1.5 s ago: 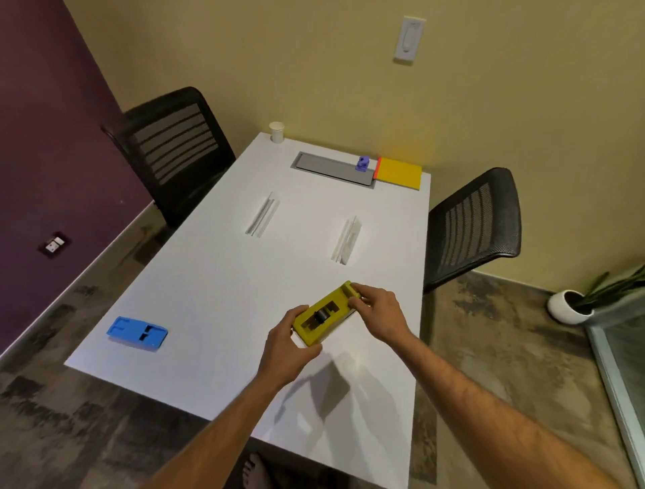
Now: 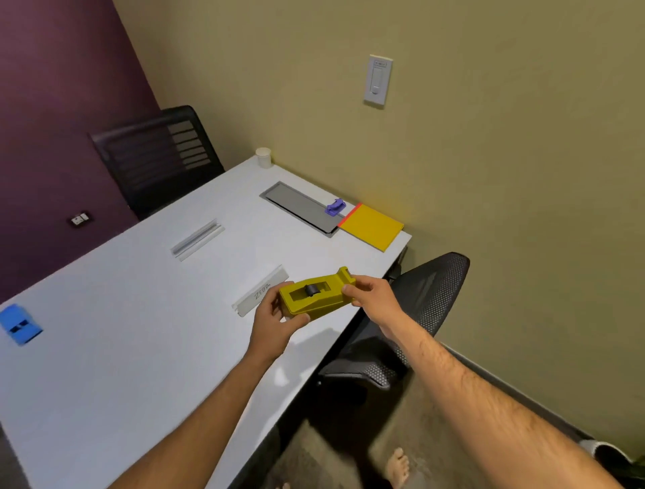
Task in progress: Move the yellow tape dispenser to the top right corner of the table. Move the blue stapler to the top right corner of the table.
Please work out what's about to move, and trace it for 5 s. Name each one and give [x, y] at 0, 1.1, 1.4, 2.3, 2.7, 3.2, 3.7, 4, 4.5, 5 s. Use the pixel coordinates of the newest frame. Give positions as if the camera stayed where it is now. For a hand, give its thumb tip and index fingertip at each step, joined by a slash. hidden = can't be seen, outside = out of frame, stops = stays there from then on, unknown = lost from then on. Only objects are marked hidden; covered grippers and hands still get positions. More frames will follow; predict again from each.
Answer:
yellow tape dispenser: [316, 294] [318, 188] [318, 188] [317, 197] stops
left hand: [308, 321]/[296, 289] [316, 203]/[299, 188] [317, 199]/[307, 187] [316, 207]/[306, 196] [309, 203]/[291, 194] [287, 208]/[271, 196] [286, 262]/[260, 246] [246, 335]/[210, 317] outside outside
right hand: [344, 288]/[340, 281] [335, 177]/[336, 182] [331, 178]/[328, 178] [330, 187]/[326, 185] [320, 193]/[320, 183] [296, 201]/[296, 186] [292, 254]/[285, 232] [255, 321]/[242, 290] outside outside

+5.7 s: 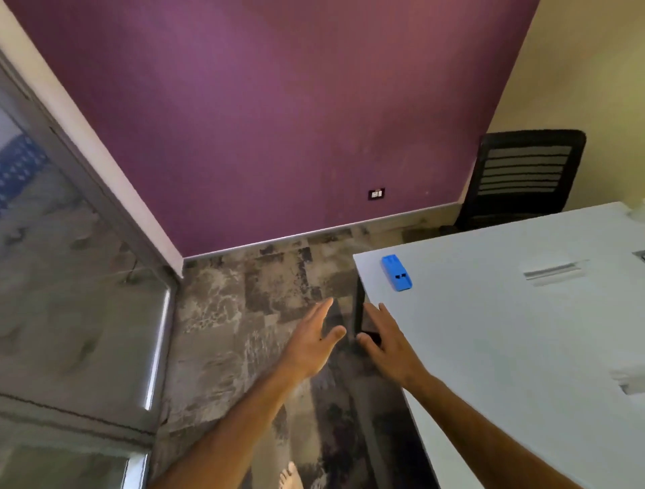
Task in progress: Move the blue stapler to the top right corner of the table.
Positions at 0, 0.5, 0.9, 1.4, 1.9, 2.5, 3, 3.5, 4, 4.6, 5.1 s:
blue stapler: [396, 272] [396, 272] [396, 272] [396, 273] [395, 285] [401, 264] [431, 205] [450, 171] [501, 167] [585, 167] [628, 186]
left hand: [342, 324]/[330, 295] [361, 258]/[363, 240] [379, 230]/[386, 218] [384, 245]/[399, 243] [382, 260]/[402, 256] [389, 237]/[406, 235] [413, 177]/[426, 173] [439, 144]/[450, 141] [494, 138]/[504, 139] [584, 136]/[595, 140] [630, 158]/[639, 166]
right hand: [355, 330]/[360, 300] [373, 273]/[392, 259] [385, 248]/[403, 241] [394, 260]/[407, 264] [395, 273]/[412, 273] [399, 253]/[415, 251] [421, 191]/[439, 187] [436, 155]/[456, 152] [489, 153]/[512, 150] [572, 151]/[597, 151] [614, 169]/[642, 171]

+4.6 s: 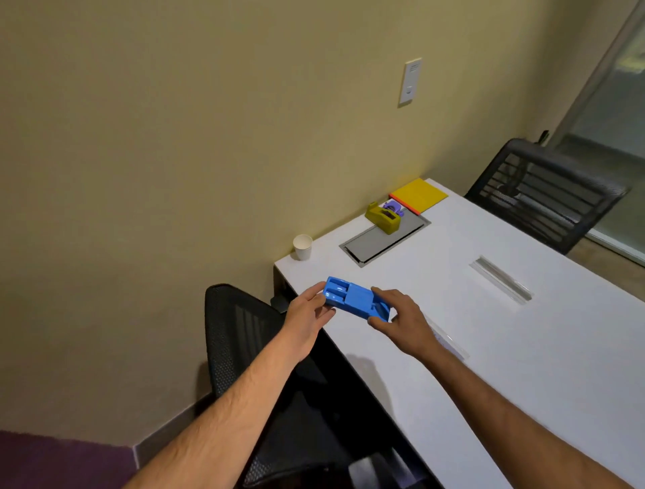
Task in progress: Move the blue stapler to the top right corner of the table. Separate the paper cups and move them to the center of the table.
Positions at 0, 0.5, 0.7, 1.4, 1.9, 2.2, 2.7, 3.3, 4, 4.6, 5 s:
blue stapler: [356, 299] [349, 262] [354, 255] [347, 238] stops
white paper cup: [302, 244] [302, 244] [302, 244] [302, 244] [302, 244] [302, 244] [302, 244] [301, 240] [306, 245] [358, 305] [383, 315]
white paper cup: [302, 250] [302, 250] [302, 250] [302, 250] [302, 250] [302, 250] [302, 250] [301, 246] [306, 254] [357, 317] [379, 335]
left hand: [322, 296]/[328, 285] [320, 253]/[324, 248] [328, 245]/[332, 245] [340, 241]/[338, 231] [343, 248]/[341, 237] [331, 254]/[328, 247] [306, 257]/[292, 246] [304, 250]/[296, 240] [315, 268]/[302, 242] [379, 331]/[357, 293] [406, 350]/[388, 308]
right hand: [371, 316]/[372, 287] [358, 272]/[361, 250] [360, 260]/[363, 244] [350, 242]/[356, 234] [340, 246]/[351, 239] [341, 249]/[348, 239] [306, 253]/[305, 243] [304, 243]/[304, 245] [312, 248]/[311, 249] [373, 323]/[370, 318] [405, 327]/[401, 324]

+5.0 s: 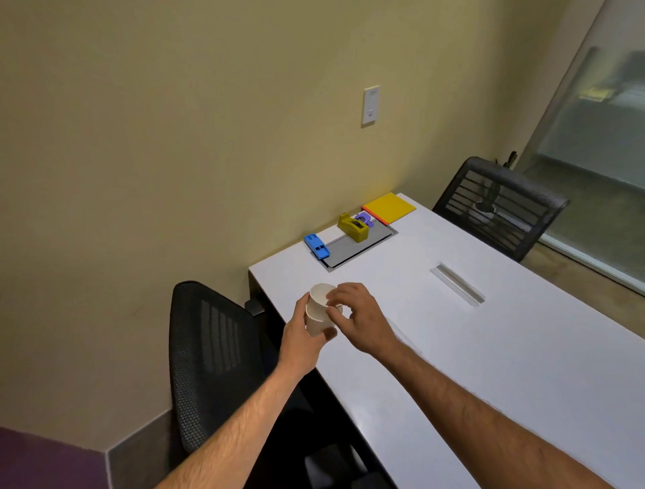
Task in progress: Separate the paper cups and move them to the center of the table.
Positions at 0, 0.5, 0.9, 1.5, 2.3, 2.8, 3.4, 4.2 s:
white paper cup: [321, 301] [390, 300] [436, 346] [433, 369] [436, 376] stops
white paper cup: [317, 320] [347, 320] [368, 328] [373, 331] [380, 351] [420, 419] outside outside
left hand: [338, 331]/[320, 292] [361, 340]/[339, 300] [380, 348]/[368, 315] [385, 349]/[371, 317] [394, 372]/[377, 334] [433, 459]/[428, 407] outside outside
right hand: [331, 307]/[330, 305] [406, 306]/[405, 307] [448, 349]/[446, 347] [442, 368]/[439, 367] [446, 379]/[441, 368] [461, 437]/[451, 412] outside outside

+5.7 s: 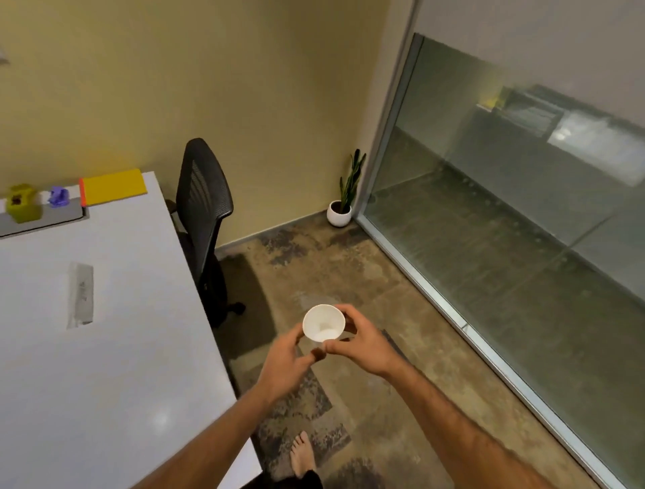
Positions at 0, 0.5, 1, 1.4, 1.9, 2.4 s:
white paper cup: [324, 325] [269, 257] [178, 255] [92, 293] [56, 321] [58, 326]
left hand: [330, 351]/[320, 319] [284, 267]/[260, 250] [201, 257]/[163, 257] [118, 285]/[81, 295] [79, 317]/[45, 326] [81, 322]/[49, 331]
right hand: [321, 349]/[326, 314] [271, 268]/[263, 247] [195, 254]/[170, 244] [137, 268]/[111, 259] [130, 277]/[107, 269] [139, 282]/[119, 277]

